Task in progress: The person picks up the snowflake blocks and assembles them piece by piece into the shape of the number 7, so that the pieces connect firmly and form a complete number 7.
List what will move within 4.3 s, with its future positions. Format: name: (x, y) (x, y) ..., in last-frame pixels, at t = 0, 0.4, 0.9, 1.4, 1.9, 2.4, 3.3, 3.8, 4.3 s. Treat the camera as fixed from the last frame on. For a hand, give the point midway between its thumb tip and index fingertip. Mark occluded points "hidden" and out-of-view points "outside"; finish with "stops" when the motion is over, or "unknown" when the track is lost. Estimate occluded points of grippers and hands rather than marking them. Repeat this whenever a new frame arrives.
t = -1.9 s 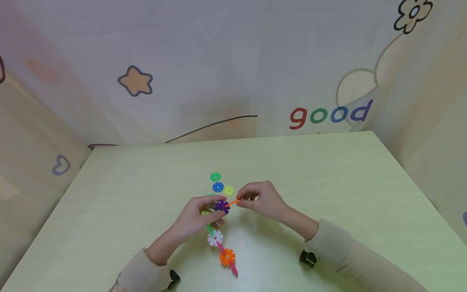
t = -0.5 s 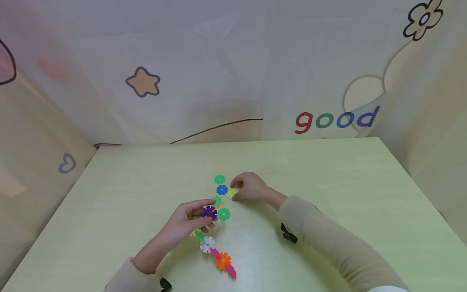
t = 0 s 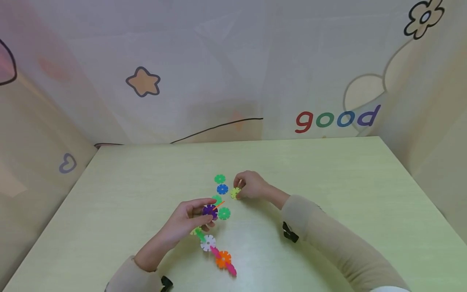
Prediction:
yellow snowflake block: (235, 193) (237, 194) (239, 196) (238, 195) (234, 196) (232, 196) (233, 198) (232, 196) (225, 198)
left hand: (219, 205) (222, 204) (224, 206) (227, 205) (227, 204) (227, 202) (232, 202) (230, 201) (225, 199)

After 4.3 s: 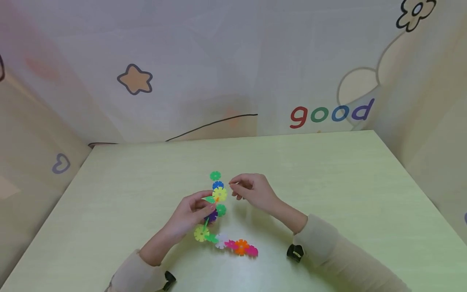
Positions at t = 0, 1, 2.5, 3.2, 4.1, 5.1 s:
multicolored snowflake block chain: (204, 230) (193, 234) (196, 232) (200, 230) (204, 228) (205, 228)
yellow snowflake block: (220, 195) (202, 199) (205, 197) (210, 196) (218, 196) (221, 197)
green snowflake block: (215, 175) (215, 175) (221, 172) (225, 178) (230, 182) (228, 186)
left hand: (220, 196) (204, 196) (207, 194) (212, 193) (218, 193) (222, 194)
right hand: (232, 184) (219, 170) (225, 171) (230, 178) (234, 180) (232, 183)

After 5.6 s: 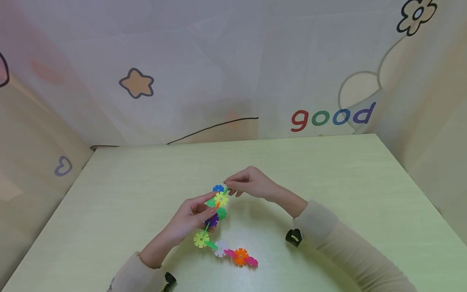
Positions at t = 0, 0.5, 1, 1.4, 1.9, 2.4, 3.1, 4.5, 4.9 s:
yellow snowflake block: (221, 199) (222, 198) (221, 201) (221, 201) (221, 200) (223, 199) (209, 204) (204, 208) (204, 206)
green snowflake block: (226, 191) (225, 190) hidden hidden hidden hidden (211, 196) (206, 196) (206, 196)
left hand: (222, 197) (223, 199) (223, 200) (222, 199) (223, 198) (223, 198) (211, 203) (206, 204) (206, 201)
right hand: (229, 183) (227, 182) (226, 184) (227, 185) (228, 186) (228, 182) (225, 172) (223, 187) (225, 183)

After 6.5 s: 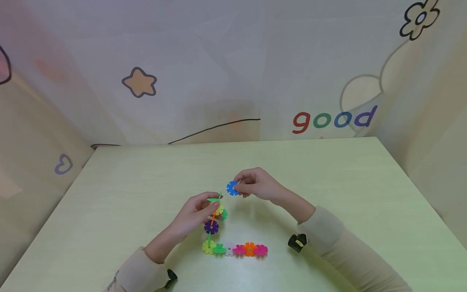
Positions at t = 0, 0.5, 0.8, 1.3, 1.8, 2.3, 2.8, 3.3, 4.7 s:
multicolored snowflake block chain: (211, 232) (214, 233) (214, 233) (216, 231) (213, 231) (213, 230) (212, 232) (208, 234) (198, 238)
yellow snowflake block: (217, 209) (221, 211) (221, 211) (222, 210) (221, 210) (221, 210) (220, 213) (211, 212) (199, 217)
green snowflake block: (220, 199) (223, 200) (223, 200) (224, 199) (224, 199) (223, 199) (221, 200) (211, 201) (199, 206)
blue snowflake block: (233, 188) (228, 186) (227, 187) (226, 188) (228, 189) (227, 190) (223, 191) (212, 191) (199, 196)
left hand: (224, 196) (227, 197) (227, 198) (228, 197) (229, 197) (230, 197) (226, 198) (217, 199) (205, 203)
right hand: (236, 184) (230, 181) (228, 182) (229, 183) (231, 185) (231, 186) (230, 184) (230, 186) (225, 209)

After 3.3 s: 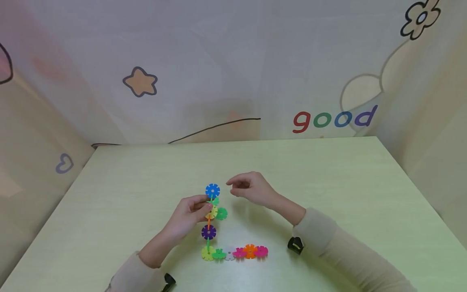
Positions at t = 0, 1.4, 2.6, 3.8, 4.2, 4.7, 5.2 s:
multicolored snowflake block chain: (209, 233) (199, 237) (208, 232) (214, 233) (214, 233) (213, 235) (209, 234)
yellow snowflake block: (212, 212) (200, 216) (212, 211) (225, 216) (225, 216) (224, 217) (220, 217)
green snowflake block: (212, 200) (200, 205) (213, 201) (231, 206) (231, 206) (230, 207) (226, 207)
blue snowflake block: (212, 191) (200, 195) (214, 191) (236, 198) (237, 198) (235, 199) (232, 199)
green snowflake block: (222, 213) (223, 213) (238, 197) (246, 190) (245, 190) (240, 191) (238, 193)
left hand: (217, 198) (205, 202) (216, 196) (234, 200) stops
right hand: (231, 186) (226, 208) (240, 192) (248, 185) (247, 184) (242, 182) (241, 183)

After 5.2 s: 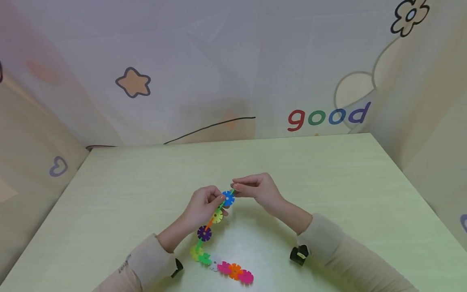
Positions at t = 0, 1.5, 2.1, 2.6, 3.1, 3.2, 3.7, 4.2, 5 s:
multicolored snowflake block chain: (204, 234) (193, 239) (186, 238) (185, 238) (186, 239) (187, 240) (190, 241) stops
yellow snowflake block: (216, 216) (196, 217) (186, 216) (185, 216) (187, 217) (189, 218) (196, 218) stops
green snowflake block: (222, 206) (198, 207) (185, 206) (185, 206) (188, 207) (189, 208) (197, 208) (198, 209) (202, 208)
blue snowflake block: (228, 198) (200, 197) (187, 195) (186, 195) (190, 197) (191, 197) (201, 198) (203, 199) (206, 199)
green snowflake block: (233, 191) (203, 186) (186, 184) (186, 184) (191, 184) (192, 185) (203, 186) (206, 187) (210, 188)
green snowflake block: (209, 201) (209, 201) (209, 201) (211, 201) (215, 201) (218, 200) (224, 189) (219, 177) (215, 176)
left hand: (229, 197) (203, 196) (192, 192) (190, 188) (195, 183) (198, 182) (209, 184) (211, 184) (214, 187)
right hand: (236, 182) (224, 188) (214, 195) (214, 198) (220, 194) (221, 193) (228, 186) (224, 176) (220, 173)

